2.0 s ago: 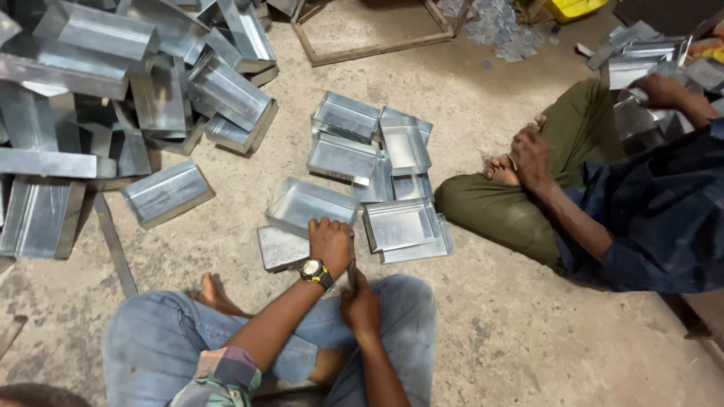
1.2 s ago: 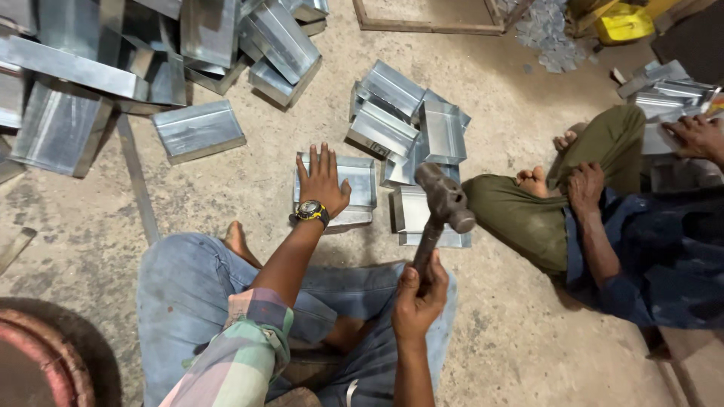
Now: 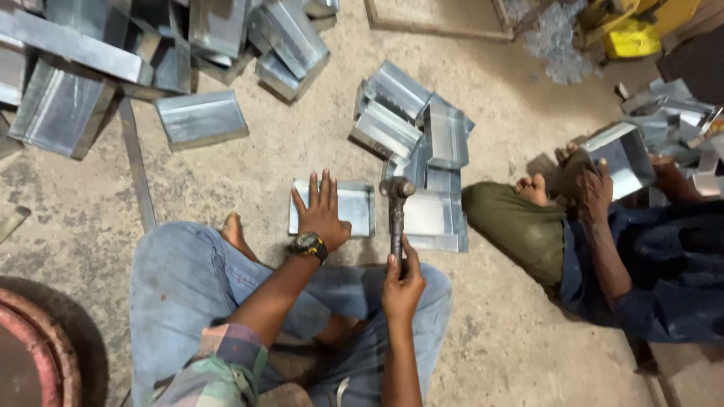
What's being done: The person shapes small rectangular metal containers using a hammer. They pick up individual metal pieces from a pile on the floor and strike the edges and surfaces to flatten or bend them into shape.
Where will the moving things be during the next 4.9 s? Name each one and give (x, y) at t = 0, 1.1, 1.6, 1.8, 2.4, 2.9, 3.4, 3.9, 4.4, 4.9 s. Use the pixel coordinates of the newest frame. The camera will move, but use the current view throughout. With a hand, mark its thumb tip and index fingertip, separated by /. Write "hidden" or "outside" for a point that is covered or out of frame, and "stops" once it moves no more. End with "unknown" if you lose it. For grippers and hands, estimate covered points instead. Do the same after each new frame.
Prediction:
ball-peen hammer: (396, 217) (424, 228) (402, 228) (391, 225) (397, 221) (422, 222) (415, 217) (401, 231) (397, 229) (364, 210)
rectangular sheet-metal tray: (333, 208) (331, 187) (334, 179) (333, 192) (335, 211) (342, 198) (337, 199) (336, 201) (346, 201) (351, 197)
left hand: (345, 224)/(330, 178) (349, 193)/(336, 156) (349, 191)/(336, 151) (350, 202)/(334, 160) (350, 226)/(335, 182) (343, 178)/(345, 172) (342, 199)/(346, 185) (342, 197)/(345, 187) (319, 213)/(311, 190) (319, 213)/(311, 191)
right hand: (393, 258)/(404, 239) (412, 269)/(426, 250) (396, 263)/(409, 245) (386, 257)/(399, 237) (389, 256)/(401, 237) (413, 259)/(429, 237) (404, 249)/(418, 224) (395, 264)/(407, 243) (384, 263)/(404, 237) (365, 255)/(378, 226)

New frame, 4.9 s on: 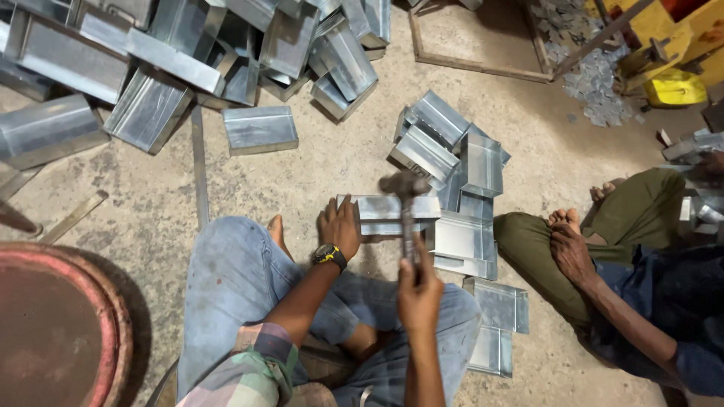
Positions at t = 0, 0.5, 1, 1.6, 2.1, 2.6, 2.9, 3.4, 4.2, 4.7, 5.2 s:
ball-peen hammer: (406, 218) (383, 218) (403, 231) (495, 250) (515, 224) (446, 232) (445, 235) (457, 250) (443, 259) (438, 256) (436, 251)
rectangular sheet-metal tray: (388, 211) (392, 219) (389, 215) (368, 211) (372, 204) (371, 204) (371, 204) (374, 214) hidden hidden hidden
left hand: (357, 224)/(351, 204) (356, 231)/(349, 204) (356, 230)/(350, 207) (406, 219)/(402, 192) (392, 209)/(391, 196) (390, 205)/(389, 194) (390, 208)/(390, 195) (370, 185)/(363, 178) (358, 191)/(340, 192) (343, 205)/(330, 208) (410, 185)/(413, 178)
right hand: (404, 260)/(417, 234) (401, 257)/(400, 227) (404, 273)/(415, 247) (480, 289)/(501, 268) (485, 262)/(511, 240) (434, 264)/(452, 241) (434, 267)/(450, 246) (446, 274)/(458, 258) (433, 279)/(444, 265) (431, 283)/(443, 266) (427, 270)/(442, 263)

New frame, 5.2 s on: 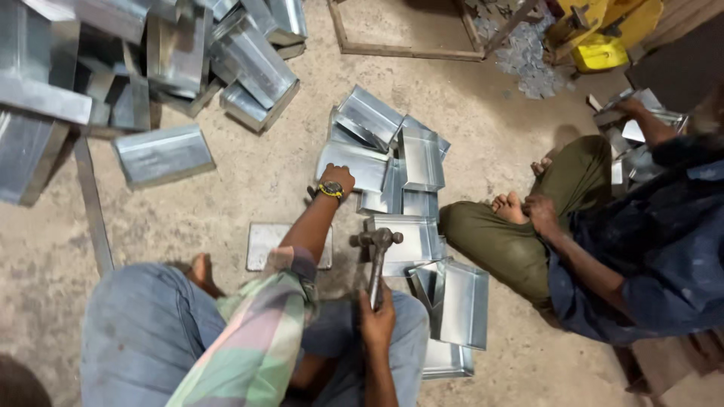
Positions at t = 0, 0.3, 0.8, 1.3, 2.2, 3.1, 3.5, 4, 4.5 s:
ball-peen hammer: (377, 266) (380, 261) (369, 278) (354, 275) (380, 277) (362, 259) (367, 271) (518, 342) (430, 282)
sheet-metal tray with printed logo: (353, 165) (323, 209) (293, 250) (297, 236) (294, 254) (282, 268) (286, 257) (282, 259) (280, 254)
left hand: (345, 192)/(348, 183) (311, 206)/(312, 202) (315, 235)/(289, 202) (314, 230)/(300, 191) (310, 256)/(302, 219) (312, 274)/(303, 222) (295, 233)/(293, 229) (304, 260)/(299, 238) (298, 255)/(298, 235)
right hand: (370, 289)/(385, 277) (372, 292)/(373, 287) (367, 299)/(360, 295) (359, 299)/(364, 282) (374, 301)/(376, 286) (354, 299)/(362, 278) (360, 307)/(365, 293) (440, 317)/(424, 304) (409, 324)/(395, 298)

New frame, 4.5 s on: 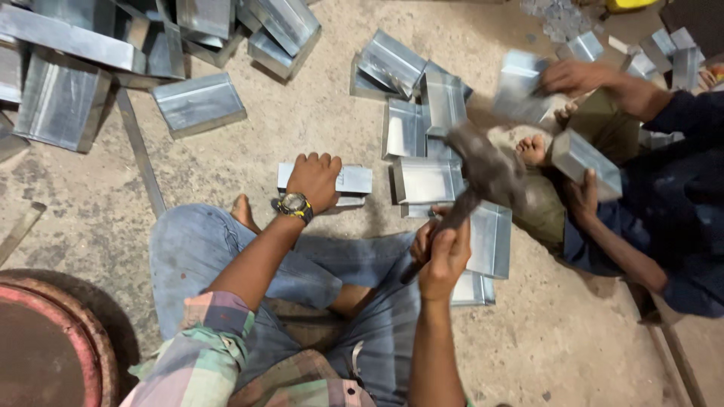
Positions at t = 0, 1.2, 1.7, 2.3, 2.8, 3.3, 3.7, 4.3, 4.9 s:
ball-peen hammer: (466, 203) (386, 199) (320, 211) (416, 188) (380, 202) (391, 203) (342, 205) (390, 197) (406, 213)
sheet-metal tray with printed logo: (325, 180) (323, 170) (338, 173) (320, 180) (322, 182) (347, 191) (348, 184) (319, 185) (332, 178)
left hand: (332, 192)/(334, 172) (288, 192)/(273, 164) (294, 193)/(284, 169) (323, 167)/(322, 164) (323, 168)/(323, 162) (314, 207)/(311, 181) (314, 200)/(306, 174) (321, 175)/(323, 167) (304, 186)/(303, 163)
right hand: (446, 238)/(431, 221) (378, 222)/(369, 229) (321, 236)/(326, 235) (401, 232)/(424, 195) (384, 235)/(396, 202) (380, 247)/(404, 209) (340, 230)/(348, 201) (384, 241)/(400, 208) (398, 250)/(412, 221)

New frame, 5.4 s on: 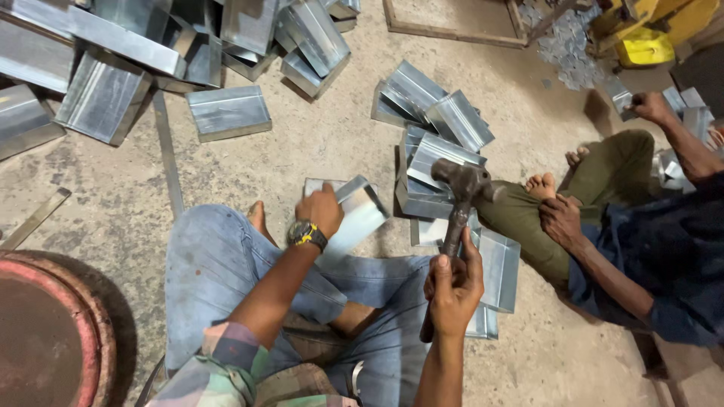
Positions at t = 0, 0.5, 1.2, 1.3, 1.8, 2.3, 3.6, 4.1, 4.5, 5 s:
ball-peen hammer: (457, 220) (381, 215) (423, 229) (427, 237) (417, 228) (382, 200) (479, 239) (408, 233) (403, 223) (512, 224)
sheet-metal tray with printed logo: (348, 219) (350, 239) (338, 215) (333, 223) (330, 193) (332, 191) (336, 164) (354, 168) (335, 170) (340, 181)
left hand: (336, 203)/(328, 198) (334, 227)/(330, 231) (372, 223)/(376, 258) (382, 219)/(367, 219) (311, 178)/(306, 171) (321, 163)/(316, 164) (318, 145)/(315, 128) (341, 139)/(341, 122) (317, 147)/(314, 133) (328, 160)/(328, 149)
right hand: (443, 256)/(467, 228) (368, 250)/(386, 226) (411, 256)/(430, 233) (414, 261)/(433, 240) (408, 259)/(423, 235) (376, 218)/(390, 194) (427, 274)/(452, 260) (398, 261)/(417, 234) (386, 245)/(404, 226) (444, 257)/(478, 239)

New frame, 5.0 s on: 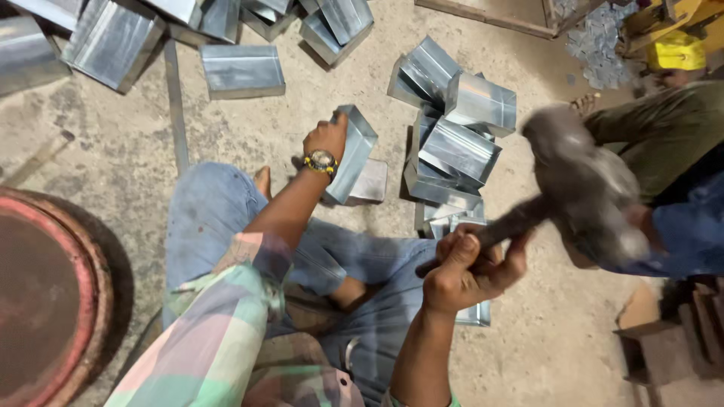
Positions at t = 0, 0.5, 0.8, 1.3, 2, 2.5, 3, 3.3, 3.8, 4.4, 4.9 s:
ball-peen hammer: (532, 211) (429, 173) (464, 198) (475, 212) (427, 189) (469, 207) (484, 188) (501, 180) (440, 166) (379, 186) (399, 202)
sheet-metal tray with printed logo: (347, 154) (360, 150) (346, 152) (362, 155) (361, 156) (370, 164) (376, 169) (381, 172) (379, 174) (377, 171) (361, 166)
left hand: (337, 130)/(338, 118) (344, 127)/(346, 114) (325, 129)/(324, 114) (334, 152)/(346, 124) (329, 153)/(342, 129) (357, 177)/(364, 104) (347, 180)/(340, 152) (350, 179)/(347, 158) (347, 179)/(345, 158) (345, 177)/(339, 150) (324, 172)/(313, 138)
right hand: (456, 239)/(494, 224) (416, 208)/(444, 184) (427, 228)/(455, 210) (452, 243)/(480, 221) (421, 227)/(438, 200) (452, 239)/(475, 216) (456, 233)/(493, 203) (423, 206)/(450, 194) (417, 207)/(442, 184) (377, 221)/(387, 197) (393, 236)/(409, 214)

